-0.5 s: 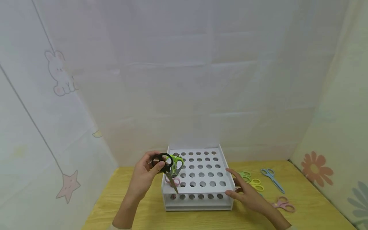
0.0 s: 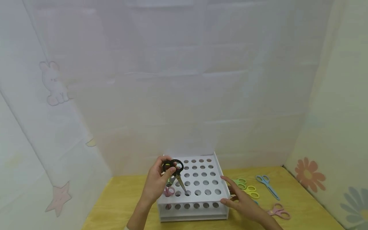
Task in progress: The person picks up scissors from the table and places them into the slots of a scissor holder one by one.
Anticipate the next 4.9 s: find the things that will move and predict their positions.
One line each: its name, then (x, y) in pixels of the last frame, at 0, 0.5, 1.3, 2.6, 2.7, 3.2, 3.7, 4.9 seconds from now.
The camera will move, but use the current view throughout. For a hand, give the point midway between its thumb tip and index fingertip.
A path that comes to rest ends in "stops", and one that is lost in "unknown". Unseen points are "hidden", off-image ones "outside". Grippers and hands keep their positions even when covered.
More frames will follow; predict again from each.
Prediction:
black-handled scissors: (178, 176) (184, 183) (187, 188) stops
left hand: (178, 166) (187, 175) (194, 183) (195, 178) (195, 177) (169, 164) (159, 170) (161, 173)
right hand: (226, 188) (226, 189) (226, 188) (226, 187) (226, 187) (229, 187) (244, 186) (266, 178)

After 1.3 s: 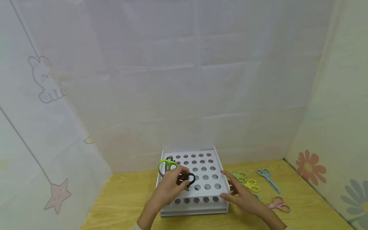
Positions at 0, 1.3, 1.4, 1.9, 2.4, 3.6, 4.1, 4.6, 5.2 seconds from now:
left hand: (193, 179) (195, 174) (195, 173) (168, 160) (158, 166) stops
right hand: (226, 183) (226, 182) (226, 182) (229, 183) (244, 181) (267, 173) (274, 170) (272, 169) (270, 173)

